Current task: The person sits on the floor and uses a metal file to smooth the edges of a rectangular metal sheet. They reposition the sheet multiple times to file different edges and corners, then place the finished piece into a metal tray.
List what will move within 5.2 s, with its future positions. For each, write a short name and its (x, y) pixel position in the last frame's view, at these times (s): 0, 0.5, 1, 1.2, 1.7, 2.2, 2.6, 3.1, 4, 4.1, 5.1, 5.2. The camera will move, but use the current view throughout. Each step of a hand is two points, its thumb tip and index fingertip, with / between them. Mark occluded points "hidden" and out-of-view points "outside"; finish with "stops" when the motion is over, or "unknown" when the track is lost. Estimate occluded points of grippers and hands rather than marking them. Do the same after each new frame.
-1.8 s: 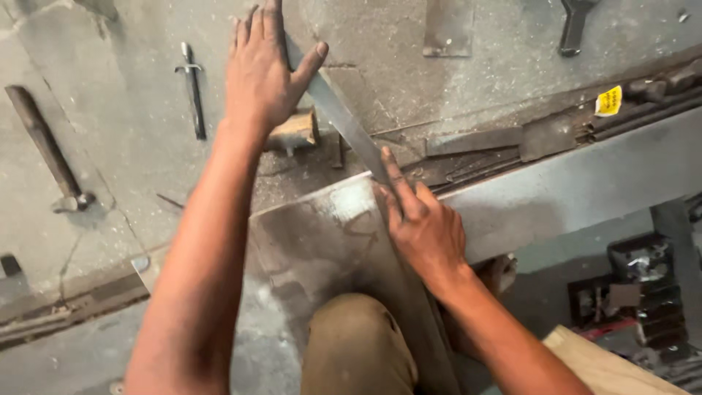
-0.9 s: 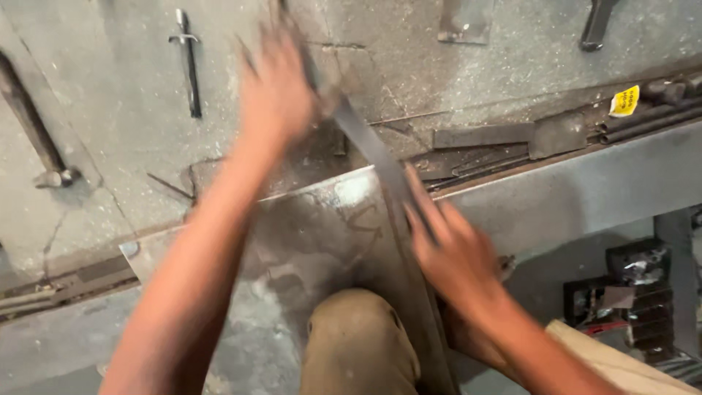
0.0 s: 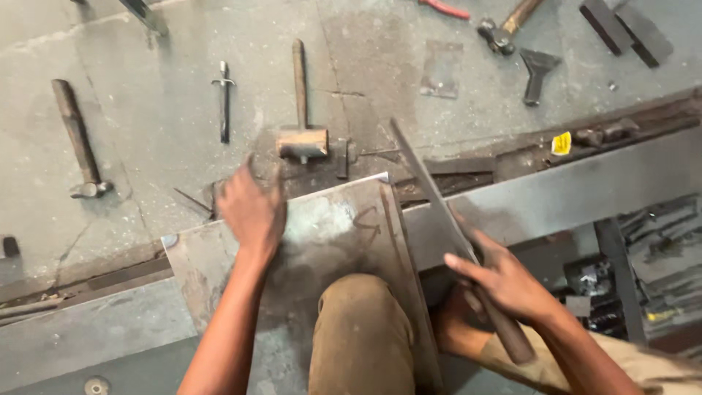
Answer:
flat metal file with wooden handle: (456, 236) (475, 302) (477, 314) (475, 300) (422, 203) (442, 239) (434, 238) (439, 301) (492, 290) (420, 195) (513, 177) (509, 170)
large rectangular metal sheet: (302, 296) (307, 300) (324, 299) (318, 300) (318, 304) (308, 292) (312, 293) (318, 294) (314, 298) (315, 295) (326, 289) (326, 289)
left hand: (283, 164)/(250, 150) (280, 169)/(270, 184) (290, 169)/(282, 187) (292, 165)/(282, 183) (287, 172)/(279, 192) (288, 172)/(281, 190) (290, 171)/(284, 189) (293, 169)/(286, 187) (286, 171)/(279, 189) (286, 171)/(279, 190) (395, 165)/(379, 172) (396, 164)/(378, 171)
right hand: (445, 259)/(450, 209) (452, 319)/(448, 250) (462, 329)/(463, 261) (468, 325)/(465, 262) (424, 233)/(433, 193) (437, 264)/(434, 214) (428, 255)/(424, 198) (427, 296)/(425, 236) (468, 288)/(454, 238) (424, 220)/(418, 185) (511, 197)/(469, 171) (480, 190)/(449, 172)

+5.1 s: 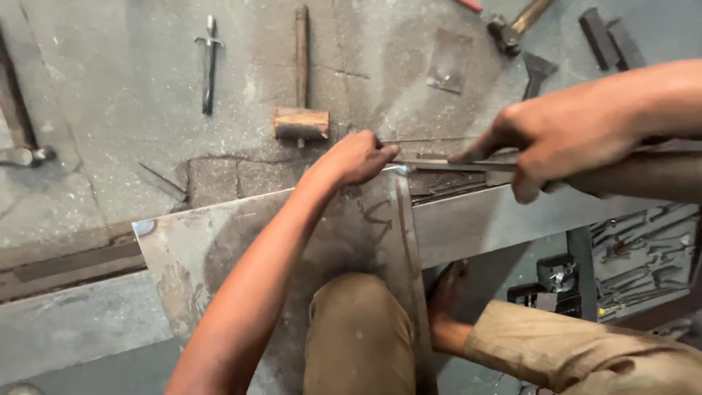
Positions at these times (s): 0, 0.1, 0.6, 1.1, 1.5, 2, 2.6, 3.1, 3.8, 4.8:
flat metal file with wooden handle: (516, 168) (508, 160) (487, 163) (435, 164) (465, 178) (415, 168) (419, 207) (455, 162) (427, 229) (427, 222)
large rectangular metal sheet: (294, 296) (294, 296) (294, 296) (294, 296) (294, 296) (294, 296) (294, 296) (294, 296) (325, 273) (321, 275)
left hand: (389, 142)/(368, 147) (386, 140)/(363, 146) (393, 123)/(377, 126) (387, 109)/(369, 112) (395, 113)/(372, 114) (383, 100)/(369, 88) (362, 132)/(361, 101) (322, 104)/(300, 92) (302, 136)/(284, 154) (299, 133)/(285, 149)
right hand: (524, 189)/(475, 157) (489, 180)/(450, 156) (478, 180)/(432, 154) (443, 179)/(417, 151) (460, 186)/(437, 163) (429, 204)/(416, 156) (427, 251)/(420, 197) (439, 198)/(445, 143) (401, 231)/(437, 171) (427, 222)/(426, 192)

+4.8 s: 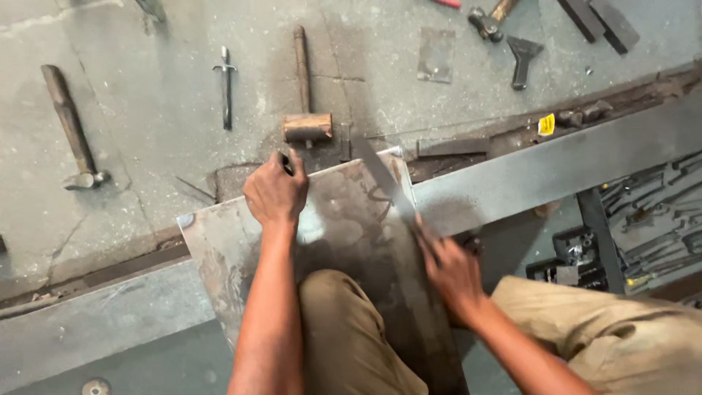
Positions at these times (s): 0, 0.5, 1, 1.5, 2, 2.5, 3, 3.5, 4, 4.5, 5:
flat metal file with wooden handle: (415, 225) (404, 189) (397, 162) hidden hidden hidden hidden hidden hidden (60, 66) (60, 66)
large rectangular metal sheet: (318, 280) (320, 274) (300, 277) (215, 283) stops
small welded metal tray: hidden hidden hidden hidden outside outside outside (71, 122) stops
small thin metal rod: hidden hidden hidden hidden hidden hidden outside (54, 121) (60, 130) (98, 194) hidden
left hand: (294, 152)/(284, 167) (287, 148)/(277, 165) (214, 196)/(199, 190) (13, 303)/(15, 351) (63, 279)/(60, 328) (68, 283)/(55, 331) (73, 282)/(68, 327) (64, 277)/(71, 325) (65, 277)/(69, 324) (66, 264)/(62, 311) (75, 280)/(69, 326)
right hand: (415, 226)/(411, 197) (411, 212)/(409, 184) (408, 191)/(414, 155) (277, 98)/(260, 69) outside unknown

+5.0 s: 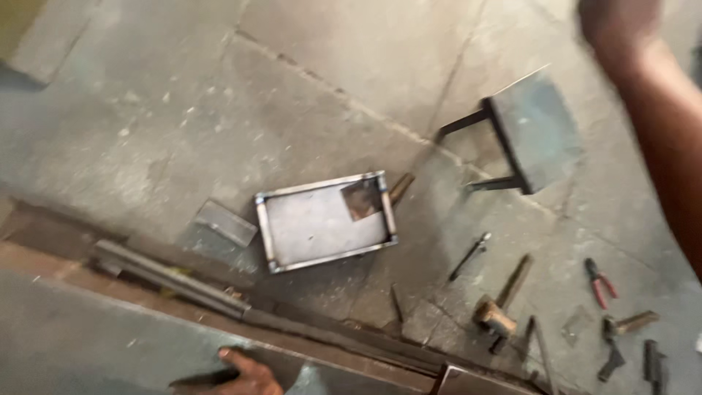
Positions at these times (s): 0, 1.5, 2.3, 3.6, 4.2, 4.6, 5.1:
flat metal file with wooden handle: (544, 357) (544, 357) hidden outside outside (476, 391) (474, 356)
small welded metal tray: (326, 222) (418, 244) (483, 370) (483, 362) outside outside outside
left hand: (222, 346)/(173, 389) (116, 328)/(49, 385) outside/(413, 389) (489, 344)/(450, 301) (486, 388)/(455, 363) outside/(493, 358) outside/(497, 360)
right hand: (525, 42)/(527, 47) (438, 300)/(471, 271) (529, 382)/(532, 372) outside outside outside outside

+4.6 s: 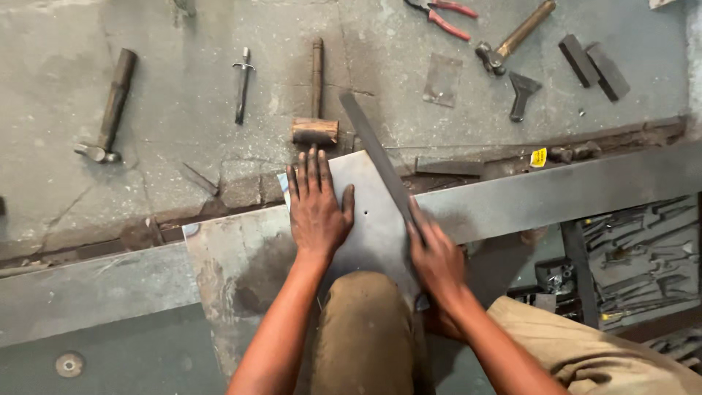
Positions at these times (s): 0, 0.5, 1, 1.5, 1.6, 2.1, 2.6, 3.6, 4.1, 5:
flat metal file with wooden handle: (401, 200) (385, 172) (406, 226) (378, 145) (369, 125) (367, 133) (370, 149) (402, 222) (415, 221) (417, 223)
small welded metal tray: (358, 228) (356, 229) (354, 234) stops
left hand: (352, 187)/(318, 153) (353, 184)/(322, 152) (338, 156)/(327, 170) (336, 158)/(326, 177) (337, 154)/(328, 174) (333, 154)/(328, 167) (334, 153)/(329, 170) (335, 151)/(329, 168) stops
right hand: (406, 220)/(410, 188) (399, 202)/(396, 171) (411, 237)/(408, 205) (398, 191)/(399, 156) (395, 185)/(396, 151) (392, 189)/(393, 157) (397, 209)/(395, 177) (411, 234)/(404, 199) (420, 241)/(416, 207) (422, 242)/(417, 207)

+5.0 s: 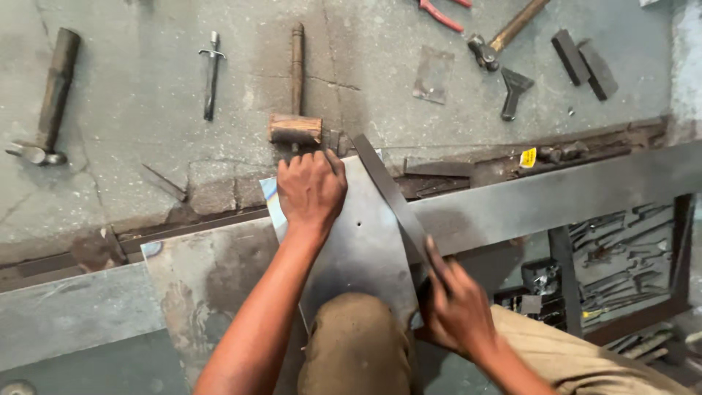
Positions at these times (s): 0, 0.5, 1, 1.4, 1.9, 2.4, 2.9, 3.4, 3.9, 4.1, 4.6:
flat metal file with wooden handle: (417, 233) (398, 199) (377, 130) (526, 220) (432, 269) (391, 241) (422, 321) (389, 256) (379, 196) (409, 257) (436, 292)
small welded metal tray: (343, 244) (344, 240) (342, 233) (330, 230) (332, 265) (332, 277) (333, 278) (339, 263) (337, 263) (334, 262) (337, 257)
left hand: (327, 153)/(321, 169) (327, 151)/(322, 168) (330, 141)/(324, 158) (334, 141)/(323, 156) (278, 207)/(238, 216) (279, 228)/(252, 227) (280, 227)/(254, 225) (284, 219)/(258, 218) (298, 216)/(260, 210) stops
right hand: (422, 252)/(417, 217) (411, 231)/(409, 193) (399, 181)/(399, 146) (490, 227)/(528, 182) (425, 287)/(425, 244) (392, 276)/(397, 250) (395, 305)/(405, 259) (366, 267)/(385, 225) (371, 219)/(389, 187) (400, 273)/(399, 233) (412, 302)/(410, 248)

